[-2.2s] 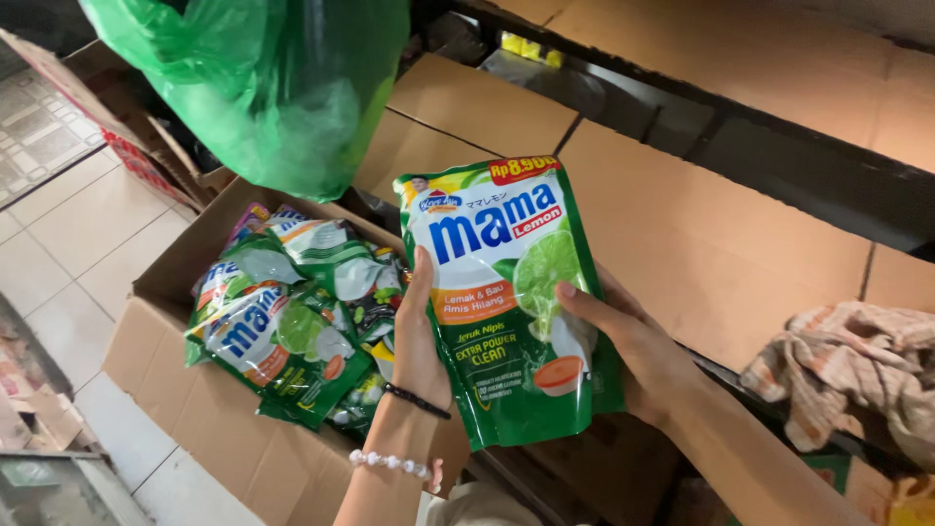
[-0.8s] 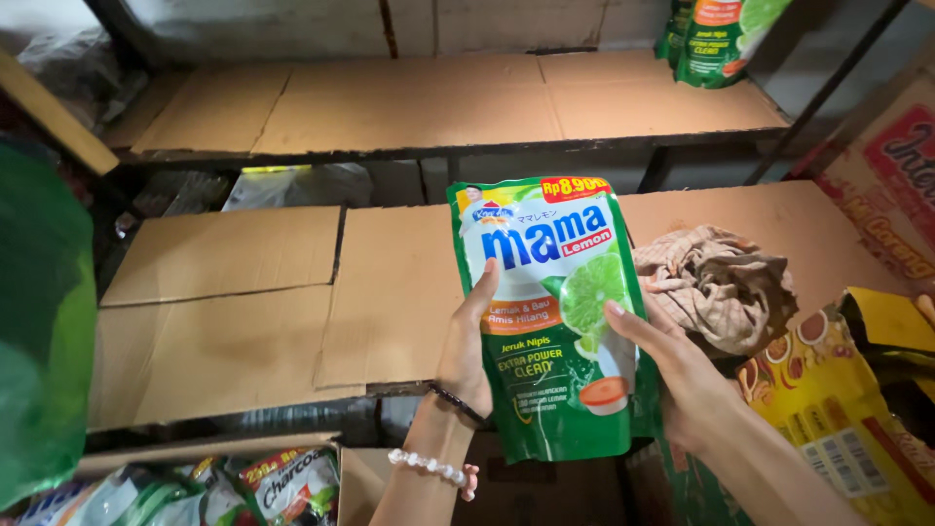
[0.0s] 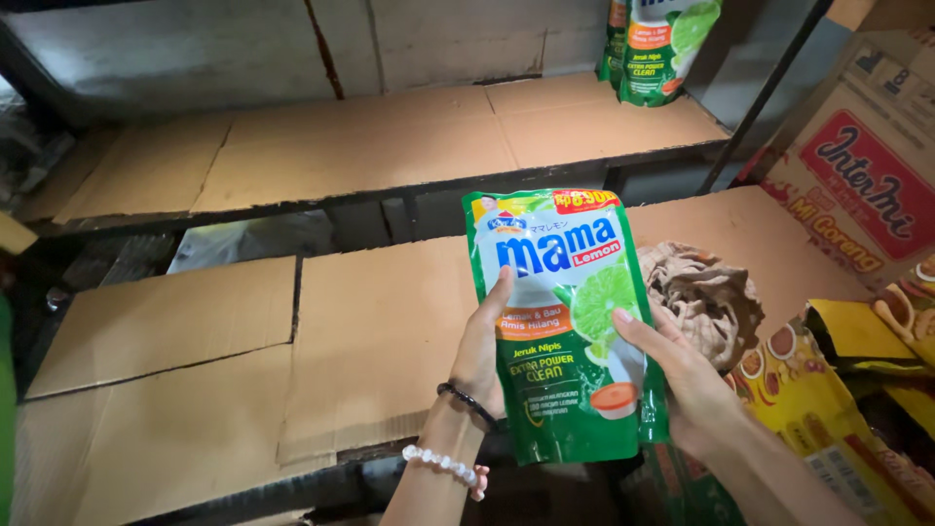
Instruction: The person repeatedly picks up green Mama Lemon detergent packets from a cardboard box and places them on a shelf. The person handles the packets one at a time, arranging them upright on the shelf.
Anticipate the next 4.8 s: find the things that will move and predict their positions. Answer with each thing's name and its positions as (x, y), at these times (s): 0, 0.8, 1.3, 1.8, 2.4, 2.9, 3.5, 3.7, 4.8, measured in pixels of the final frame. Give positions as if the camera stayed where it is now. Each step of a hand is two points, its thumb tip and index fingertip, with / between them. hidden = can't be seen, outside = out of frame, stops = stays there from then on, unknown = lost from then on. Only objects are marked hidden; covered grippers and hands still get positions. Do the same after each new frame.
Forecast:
green Mama Lemon packet: (562, 324) (621, 261) (638, 221) (645, 194) (676, 161) (682, 142) (692, 93) (689, 92) (688, 87)
left hand: (506, 270)/(552, 273) (562, 204)/(605, 210) (578, 166)/(622, 169) (589, 142)/(626, 152) (633, 115)/(670, 140) (646, 97)/(667, 128) (665, 71)/(660, 81) (654, 75)/(655, 79) (652, 69)/(662, 72)
right hand: (619, 318)/(599, 292) (678, 255)/(654, 237) (696, 215)/(668, 205) (694, 189)/(687, 179) (648, 208)/(734, 129) (653, 172)/(739, 111) (678, 119)/(756, 54) (678, 116)/(749, 53) (674, 105)/(728, 57)

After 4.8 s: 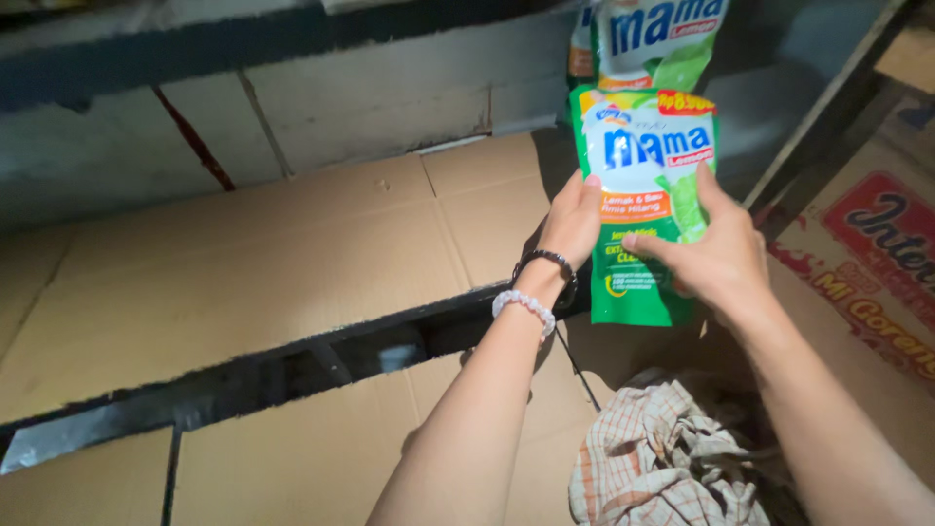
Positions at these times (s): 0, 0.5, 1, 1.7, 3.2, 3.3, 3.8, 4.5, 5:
green Mama Lemon packet: (646, 205) (658, 182) (668, 145) (677, 107) (686, 99) stops
left hand: (593, 176)/(607, 171) (605, 153)/(622, 150) (618, 114)/(636, 112) (627, 95)/(637, 90) (665, 187)/(662, 124) (646, 194)/(661, 127) (613, 206)/(653, 124) (624, 209)/(652, 126) (637, 202)/(657, 128)
right hand: (628, 246)/(698, 166) (637, 227)/(714, 145) (652, 191)/(731, 102) (643, 165)/(746, 75) (661, 179)/(730, 102) (650, 195)/(729, 106) (633, 199)/(723, 106) (631, 195)/(719, 111) (629, 199)/(721, 117)

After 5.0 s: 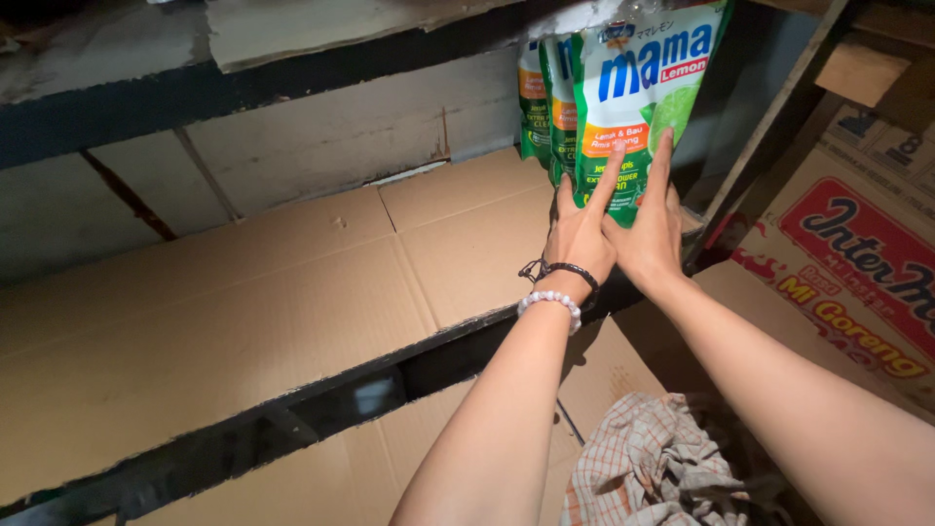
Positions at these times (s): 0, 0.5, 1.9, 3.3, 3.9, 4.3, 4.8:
left hand: (603, 221)/(617, 147) (608, 223)/(614, 148) (585, 319)/(577, 264) (481, 435)/(440, 341) (476, 446)/(437, 350) (476, 446)/(438, 355) (459, 489)/(427, 395)
right hand: (595, 217)/(680, 132) (604, 218)/(686, 150) (578, 311)/(603, 248) (483, 408)/(471, 316) (462, 416)/(468, 324) (463, 423)/(468, 329) (454, 458)/(440, 372)

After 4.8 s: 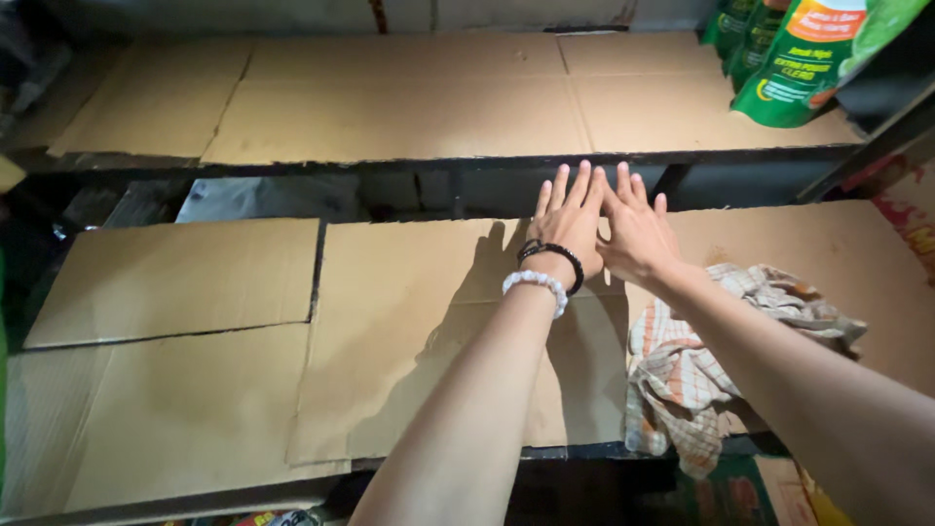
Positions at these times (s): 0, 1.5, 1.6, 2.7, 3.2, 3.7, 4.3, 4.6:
left hand: (591, 248)/(598, 167) (299, 513)/(265, 447) outside/(252, 462) outside outside outside outside outside
right hand: (586, 237)/(601, 169) (283, 504)/(273, 468) (268, 517)/(258, 485) outside outside outside outside outside

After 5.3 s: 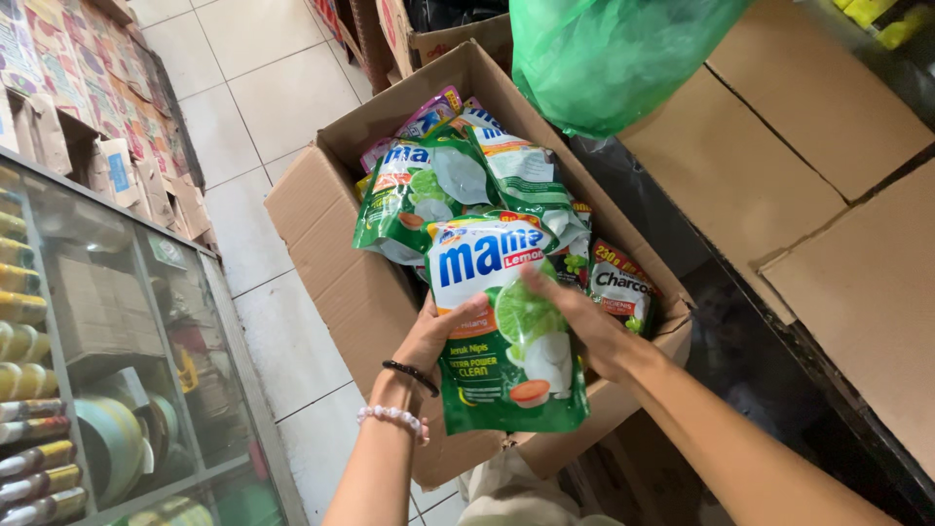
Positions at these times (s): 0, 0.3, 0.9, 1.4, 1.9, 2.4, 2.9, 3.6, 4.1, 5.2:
green Mama Lemon packet: (504, 321) (520, 330) (531, 318) (544, 312) (548, 318) (568, 328) (583, 341) (569, 300) (597, 275) (805, 339)
left hand: (482, 299)/(470, 276) (499, 307)/(493, 280) (520, 311)/(525, 295) (528, 335)/(538, 318) (536, 334)/(538, 315) (561, 340)/(565, 330) (566, 349)/(573, 338) (544, 304)/(564, 313) (570, 285)/(592, 288) (764, 338)/(763, 326)
right hand: (529, 274)/(505, 287) (558, 230)/(518, 245) (582, 208)/(570, 210) (627, 196)/(594, 213) (641, 186)/(602, 209) (534, 228)/(552, 201) (538, 220)/(565, 202) (654, 225)/(686, 194) (663, 310)/(623, 289) (854, 405)/(801, 369)

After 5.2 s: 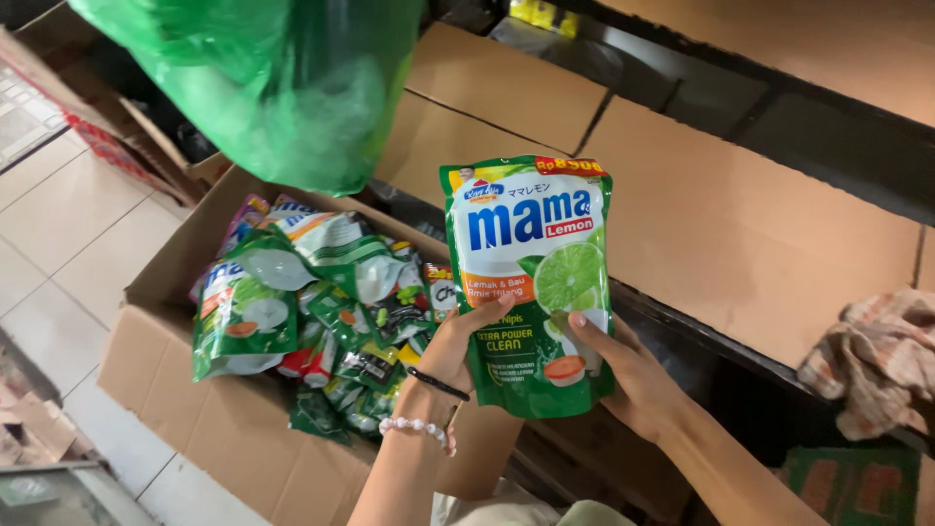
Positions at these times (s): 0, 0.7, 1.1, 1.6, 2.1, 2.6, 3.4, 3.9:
green Mama Lemon packet: (532, 285) (687, 296) (778, 306) (866, 304) outside outside outside outside
left hand: (504, 299)/(513, 289) (669, 308)/(670, 290) (757, 316)/(750, 297) (846, 305)/(846, 296) outside outside outside outside
right hand: (578, 316)/(560, 305) (738, 344)/(703, 327) (832, 360)/(790, 339) (911, 360)/(864, 339) outside outside outside outside

